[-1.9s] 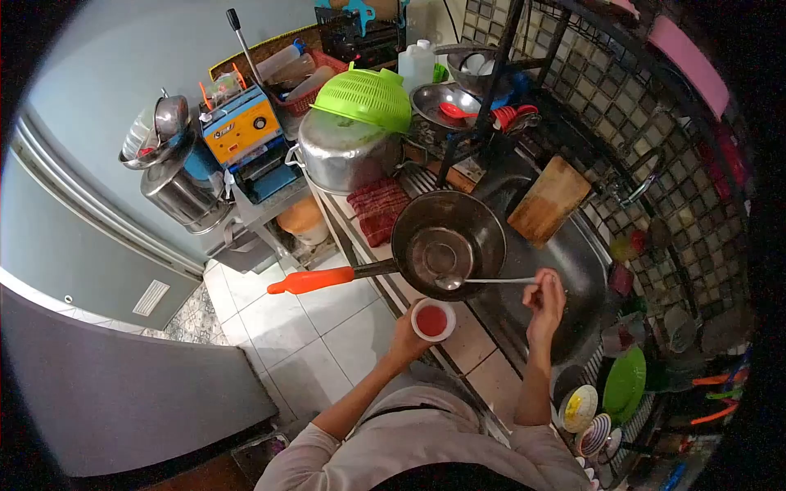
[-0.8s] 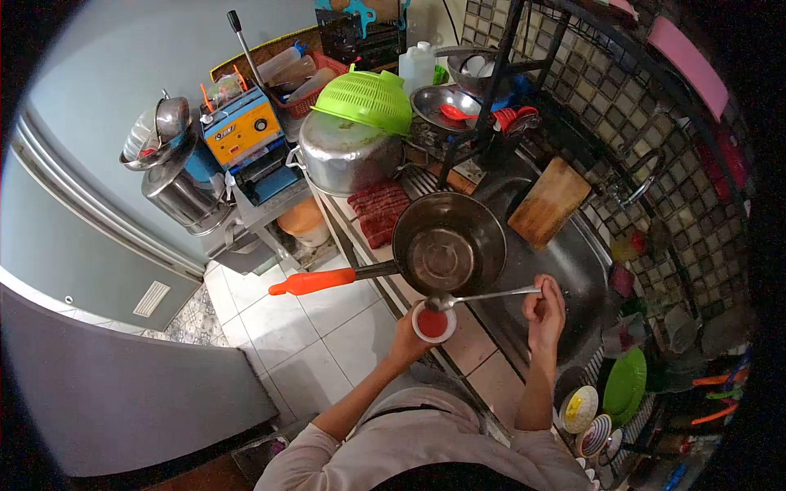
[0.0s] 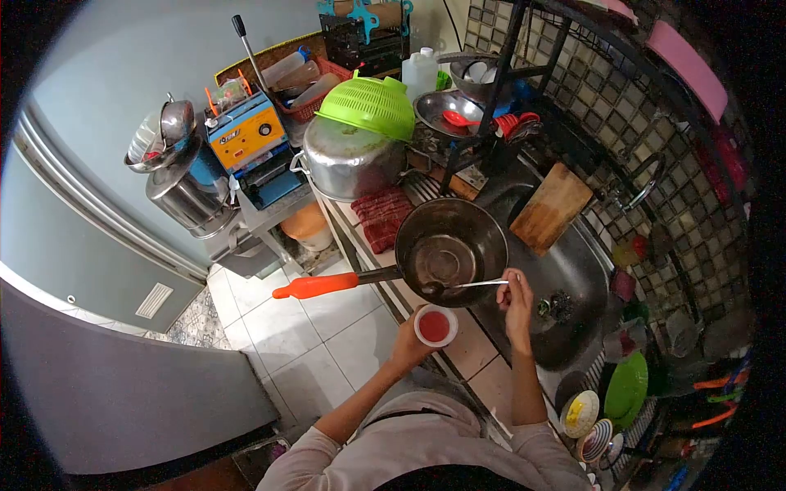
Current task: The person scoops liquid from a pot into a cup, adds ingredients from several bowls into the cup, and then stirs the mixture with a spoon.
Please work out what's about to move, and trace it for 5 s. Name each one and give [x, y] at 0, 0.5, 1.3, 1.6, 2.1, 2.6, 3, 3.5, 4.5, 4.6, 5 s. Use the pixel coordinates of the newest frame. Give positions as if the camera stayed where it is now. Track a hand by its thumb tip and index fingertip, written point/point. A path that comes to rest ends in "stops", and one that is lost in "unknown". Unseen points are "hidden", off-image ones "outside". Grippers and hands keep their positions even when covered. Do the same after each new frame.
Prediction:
long-handled metal spoon: [467, 285] [477, 289] [479, 285] [464, 284] [480, 292] [486, 306] [466, 280] [460, 281] [481, 299] [481, 308] [491, 301]
right hand: [515, 272]/[504, 278] [538, 274]/[527, 281] [529, 271]/[515, 279] [519, 272]/[505, 278] [544, 277]/[532, 283] [555, 295]/[539, 298] [510, 274]/[499, 281] [515, 277]/[503, 279] [550, 289]/[536, 294] [551, 294]/[537, 300] [561, 306]/[542, 307]

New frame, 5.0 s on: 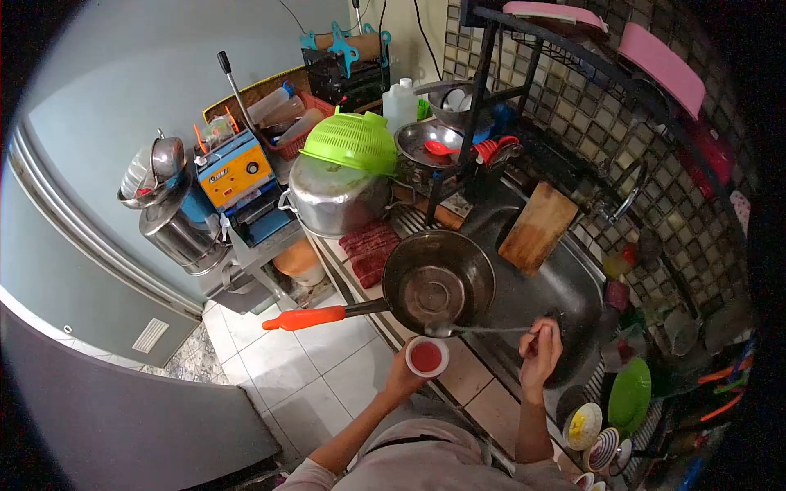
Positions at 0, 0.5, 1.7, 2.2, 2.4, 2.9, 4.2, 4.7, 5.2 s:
white plastic cup of red liquid: [426, 356] [426, 357] [426, 357] [425, 357] [424, 356] [431, 373] [546, 476] [560, 470] [567, 475]
long-handled metal spoon: [479, 329] [454, 314] [471, 313] [451, 313] [465, 318] [494, 379] outside outside outside
left hand: [442, 369]/[427, 342] [440, 369]/[425, 341] [440, 368]/[425, 341] [440, 368]/[426, 341] [439, 367]/[425, 342] [447, 388]/[437, 360] outside/[561, 473] [559, 487]/[572, 466] [545, 490]/[572, 451]
right hand: [549, 327]/[530, 329] [501, 301]/[487, 307] [533, 303]/[518, 308] [508, 299]/[497, 304] [525, 304]/[514, 307] [551, 395]/[533, 394] outside outside outside

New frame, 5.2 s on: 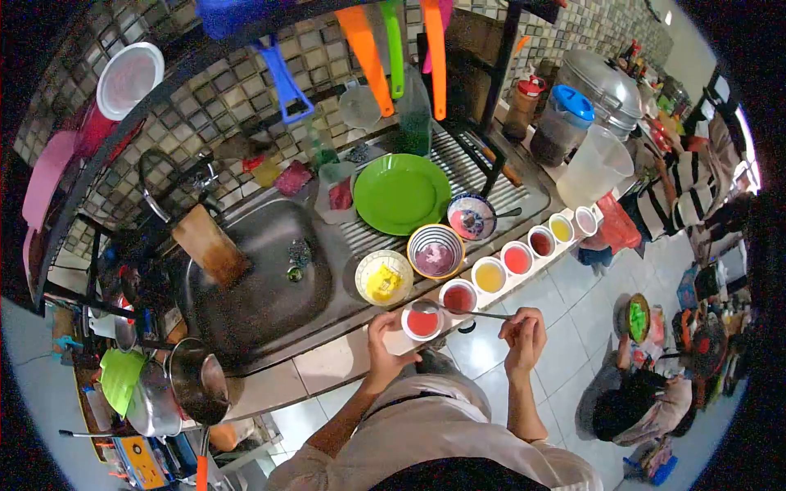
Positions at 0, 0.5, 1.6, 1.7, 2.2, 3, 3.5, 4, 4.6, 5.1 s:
long-handled metal spoon: [464, 312] [304, 308] [217, 372] stops
white plastic cup with red print: [586, 221] [586, 221] [586, 221] [586, 221] [586, 221] [591, 217] [595, 213] [596, 206] [385, 362] [323, 366]
left hand: [426, 354]/[387, 314] [319, 351]/[319, 341] [376, 382]/[374, 375] [412, 378]/[412, 370] [574, 326]/[581, 301] [587, 275]/[590, 248] [587, 275]/[588, 249] [585, 284]/[587, 264] [381, 353]/[384, 337] [349, 372]/[308, 352]
right hand: [535, 317]/[515, 317] [345, 322]/[340, 323] [293, 385]/[270, 360] [356, 362]/[339, 335] [602, 251]/[605, 240] [596, 235]/[595, 228] [601, 235]/[598, 225] [608, 223]/[609, 218] [395, 337]/[386, 336] [353, 358]/[340, 345]

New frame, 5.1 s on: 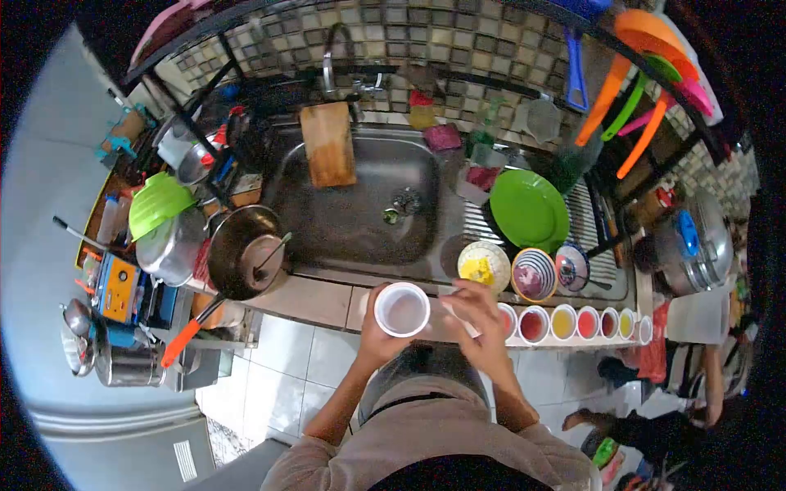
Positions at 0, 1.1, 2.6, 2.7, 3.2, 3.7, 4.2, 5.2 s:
white plastic cup with red print: [402, 311] [460, 260] [453, 261] [451, 261] [443, 264] [446, 266] stops
small metal spoon: [591, 281] [591, 271] [569, 251] [554, 249] [512, 250] [501, 262] [502, 266] [512, 259]
left hand: [422, 330]/[398, 290] [473, 281]/[455, 239] [467, 279]/[447, 243] [464, 279]/[445, 243] [454, 281]/[434, 246] unknown
right hand: [452, 319]/[449, 300] [603, 280]/[598, 273] [589, 264]/[583, 260] [578, 261]/[572, 257] [533, 263]/[527, 252] [520, 272]/[516, 264] [519, 267]/[518, 265] [533, 262]/[528, 254]

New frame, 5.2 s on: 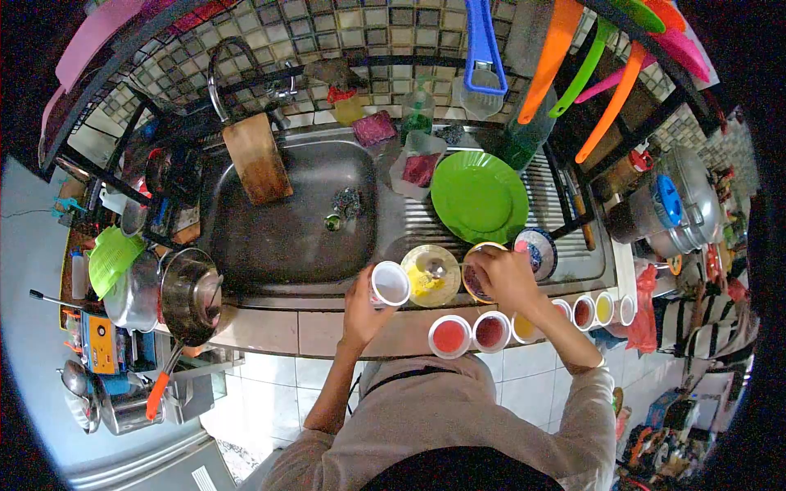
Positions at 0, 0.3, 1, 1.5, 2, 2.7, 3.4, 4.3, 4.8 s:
white plastic cup with red print: [389, 285] [373, 278] [379, 278] [385, 279] [386, 281] [386, 283] stops
small metal spoon: [454, 268] [446, 286] [444, 284] [451, 269] [448, 280] [447, 283] [417, 284] [447, 282] [451, 276]
right hand: [481, 267]/[474, 259] [471, 282]/[471, 279] [464, 278]/[465, 276] [473, 274]/[476, 268] [469, 277]/[468, 273] [472, 281]/[469, 277] [459, 299]/[443, 289] [467, 281]/[464, 275] [477, 270]/[471, 269]

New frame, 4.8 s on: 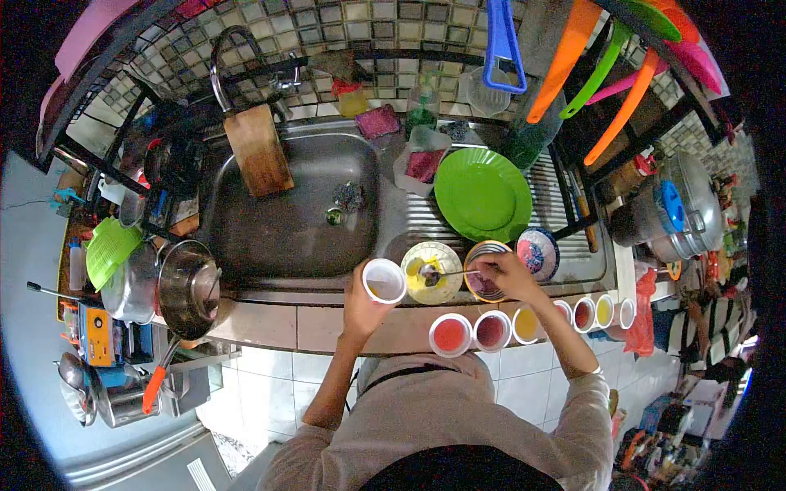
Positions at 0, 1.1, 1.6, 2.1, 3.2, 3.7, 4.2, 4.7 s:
white plastic cup with red print: [383, 282] [394, 286] [393, 311] [385, 324] [317, 410] [317, 430] [232, 401] [238, 387]
left hand: [399, 296]/[371, 262] [402, 298]/[381, 265] [410, 312]/[389, 294] [416, 325]/[362, 308] [340, 398]/[294, 406] [334, 416]/[296, 431] [248, 393]/[215, 401] [251, 385]/[222, 382]
right hand: [480, 269]/[474, 268] [483, 281]/[475, 269] [485, 274]/[479, 269] [488, 282]/[482, 276] [484, 324]/[481, 309] [439, 382]/[434, 379] [230, 336]/[221, 326] [203, 292]/[200, 283]

